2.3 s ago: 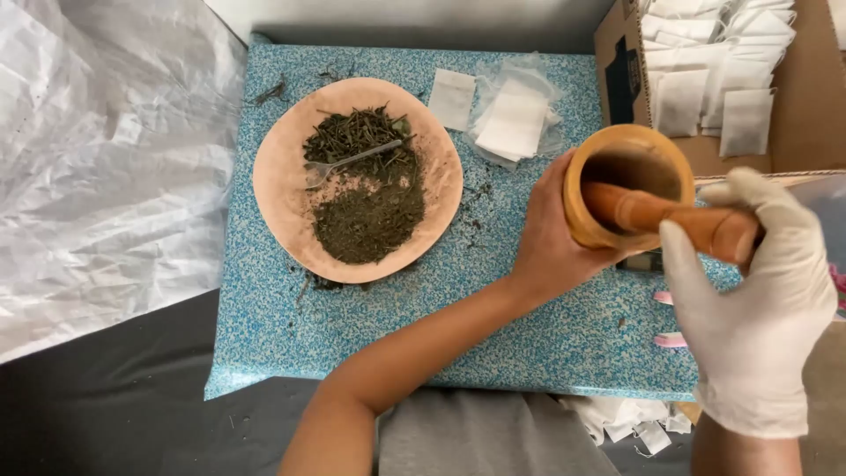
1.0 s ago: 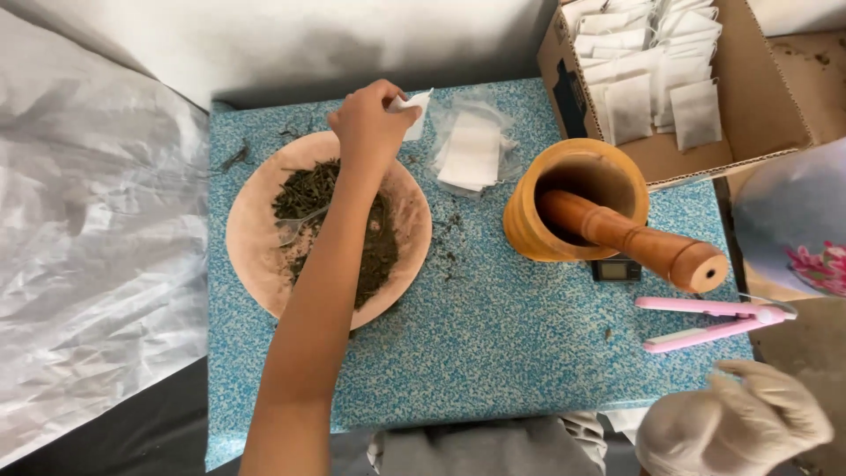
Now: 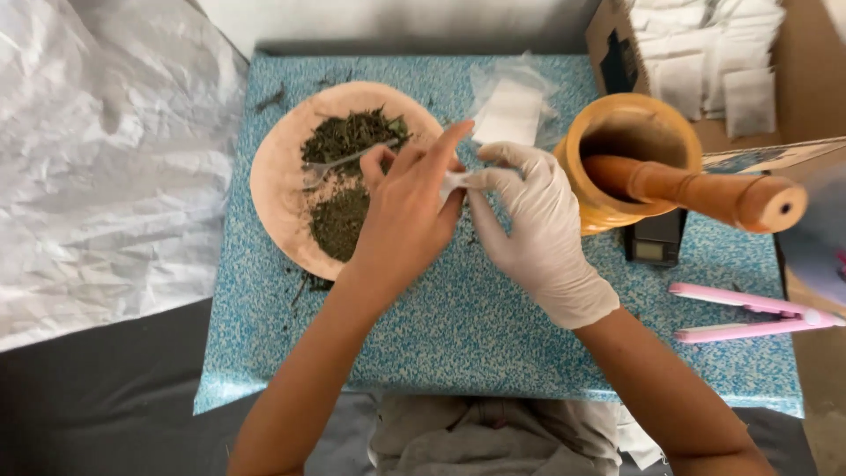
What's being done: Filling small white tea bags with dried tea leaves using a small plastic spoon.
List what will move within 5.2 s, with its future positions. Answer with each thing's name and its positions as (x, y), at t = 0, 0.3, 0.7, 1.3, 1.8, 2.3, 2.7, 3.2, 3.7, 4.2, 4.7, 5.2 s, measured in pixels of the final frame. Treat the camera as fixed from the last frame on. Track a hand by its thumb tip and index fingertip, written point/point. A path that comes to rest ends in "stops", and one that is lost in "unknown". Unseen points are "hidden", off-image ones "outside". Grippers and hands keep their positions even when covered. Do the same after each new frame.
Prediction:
white drawstring tea bag: (455, 184) (473, 166) (469, 184) (465, 194) (459, 203) (463, 199) (465, 198) (466, 206) (465, 205) (449, 196) (298, 129) (298, 131)
clear plastic spoon: (344, 160) (344, 160) (344, 160) (344, 160) (344, 160) (344, 160) (344, 160) (344, 160) (344, 160) (344, 160) (376, 156) (411, 151)
left hand: (461, 185)/(469, 126) (481, 191)/(482, 125) (489, 190)/(485, 148) (480, 195)/(482, 164) (475, 195)/(470, 168) (482, 204)/(473, 176) (488, 195)/(474, 174) (474, 186)/(475, 180) (477, 190)/(477, 178) (461, 190)/(455, 181) (316, 112)/(292, 108) (315, 116)/(293, 111)
right hand: (478, 185)/(471, 184) (483, 178)/(484, 176) (484, 190)/(471, 185) (480, 190)/(463, 187) (488, 202)/(463, 194) (475, 203)/(470, 191) (468, 203)/(463, 187) (469, 194)/(457, 179) (465, 199)/(457, 194) (476, 191)/(451, 188) (327, 131)/(344, 119) (430, 150)/(441, 147)

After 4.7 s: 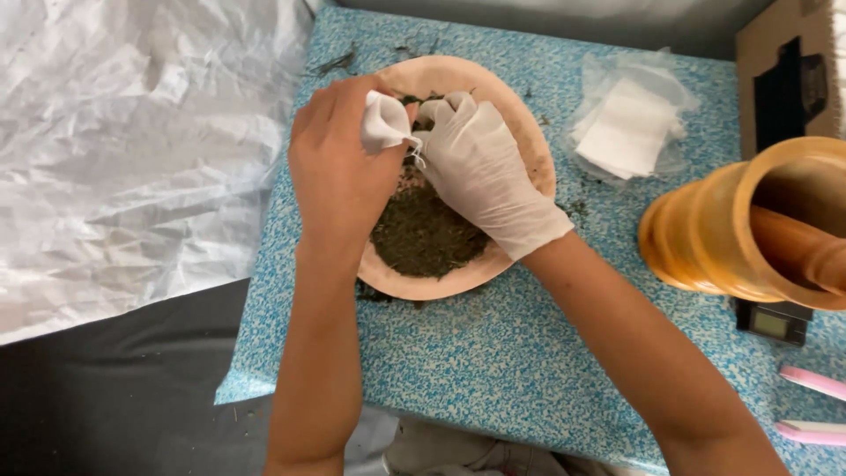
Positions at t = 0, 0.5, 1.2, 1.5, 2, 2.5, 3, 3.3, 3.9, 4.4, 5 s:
white drawstring tea bag: (383, 123) (383, 127) (429, 140) (430, 141) (409, 131) (449, 168) (471, 178) (459, 158) (450, 143) (391, 119) (386, 118)
clear plastic spoon: (459, 158) (505, 164) (498, 204) (510, 203) (511, 167) (514, 166) (505, 169) (502, 172) (496, 176) (491, 180) (470, 154)
left hand: (411, 106)/(384, 98) (410, 111)/(386, 103) (425, 147)/(432, 117) (428, 146)/(433, 118) (430, 121)/(414, 114) (461, 193)/(462, 168) (502, 197)/(472, 178) (511, 168)/(489, 135) (500, 153)/(478, 129) (439, 112)/(405, 106) (433, 109)/(399, 101)
right hand: (410, 124)/(432, 113) (536, 171)/(545, 166) (512, 206)/(521, 193) (534, 205)/(537, 196) (540, 174)/(535, 157) (548, 172)/(543, 157) (616, 156)/(596, 180) (611, 137)/(600, 168) (666, 110)/(661, 157) (579, 167)/(562, 194) (495, 138)/(528, 171)

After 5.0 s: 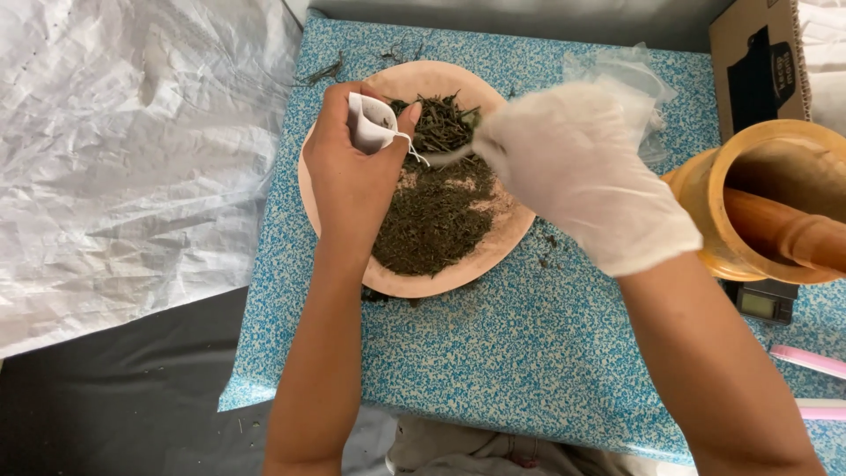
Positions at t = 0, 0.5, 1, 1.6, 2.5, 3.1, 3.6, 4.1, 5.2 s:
white drawstring tea bag: (371, 123) (382, 125) (394, 131) (449, 177) (443, 159) (405, 170) (627, 316) (641, 336) (600, 322)
clear plastic spoon: (456, 155) (484, 192) (489, 187) (505, 172) (482, 125) (482, 195) (495, 200) stops
left hand: (417, 112)/(383, 106) (426, 117)/(391, 111) (434, 124)/(403, 123) (466, 203)/(464, 168) (485, 158)/(455, 149) (401, 128)/(433, 56) (632, 319)/(669, 257) (691, 346)/(686, 294) (642, 329)/(644, 275)
right hand: (480, 138)/(514, 168) (510, 182)/(507, 181) (515, 183)/(507, 172) (541, 172)/(542, 156) (541, 101)/(564, 143) (522, 203)/(524, 196) (628, 356)/(644, 286) (751, 336)/(798, 319) (740, 267)/(836, 250)

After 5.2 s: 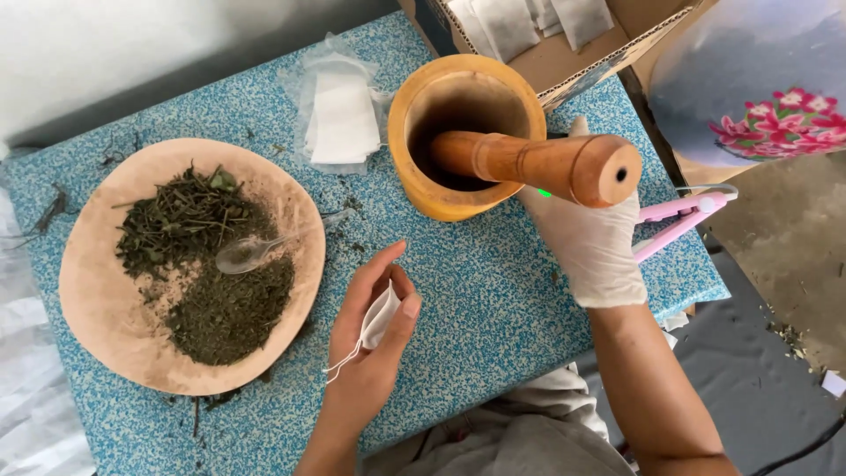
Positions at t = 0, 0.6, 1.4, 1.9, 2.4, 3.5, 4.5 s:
white drawstring tea bag: (379, 317) (433, 316) (543, 207) (554, 157) (562, 158) (590, 155) (507, 18)
small black digital scale: (546, 190) (524, 219) stops
left hand: (411, 304)/(404, 249) (473, 306)/(465, 239) (524, 264)/(535, 235) (477, 281)/(488, 261) stops
right hand: (524, 175)/(573, 125) (560, 216)/(582, 180) (596, 167)/(582, 155) (570, 158)/(567, 144) (623, 150)/(614, 146) (624, 137)/(619, 147) (585, 133)/(578, 133)

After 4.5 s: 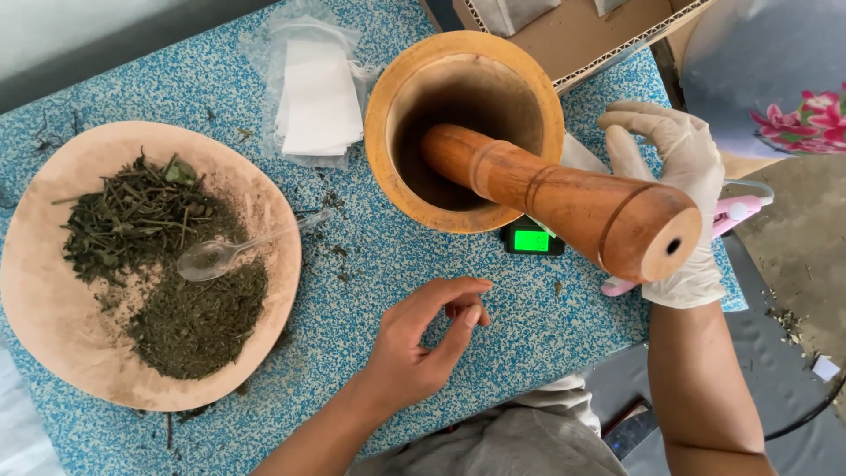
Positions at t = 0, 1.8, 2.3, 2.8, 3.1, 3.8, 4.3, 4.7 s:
white drawstring tea bag: hidden hidden (274, 102) (242, 106) (159, 270) (138, 282) (158, 306) (183, 306)
left hand: (475, 315)/(491, 288) (400, 337)/(404, 304) (158, 285)/(134, 279) (159, 265)/(149, 259) (212, 278)/(139, 210) (176, 276)/(169, 279) (207, 288)/(184, 243) (234, 279)/(213, 248)

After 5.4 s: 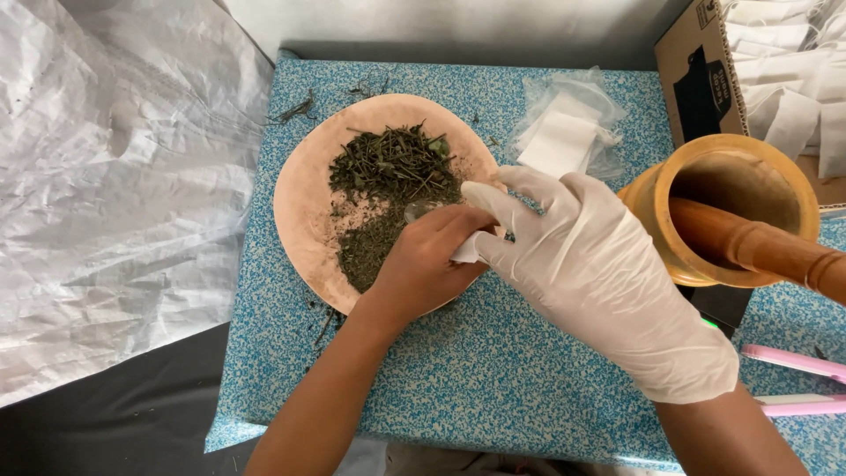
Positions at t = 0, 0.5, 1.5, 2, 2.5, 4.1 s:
white drawstring tea bag: (471, 249) (431, 213) (378, 191) (377, 191) (386, 186) (429, 198)
clear plastic spoon: (423, 210) (423, 210) (462, 225) (445, 216) (466, 202) (438, 197)
left hand: (498, 252)/(496, 228) (459, 212)/(444, 203) (407, 167)/(389, 168) (403, 165)/(392, 167) (416, 175)/(395, 178) (448, 191)/(439, 176)
right hand: (517, 211)/(483, 219) (481, 202)/(474, 194) (511, 218)/(516, 220) (472, 220)/(465, 209) (508, 205)/(504, 189) (629, 79)/(614, 137)

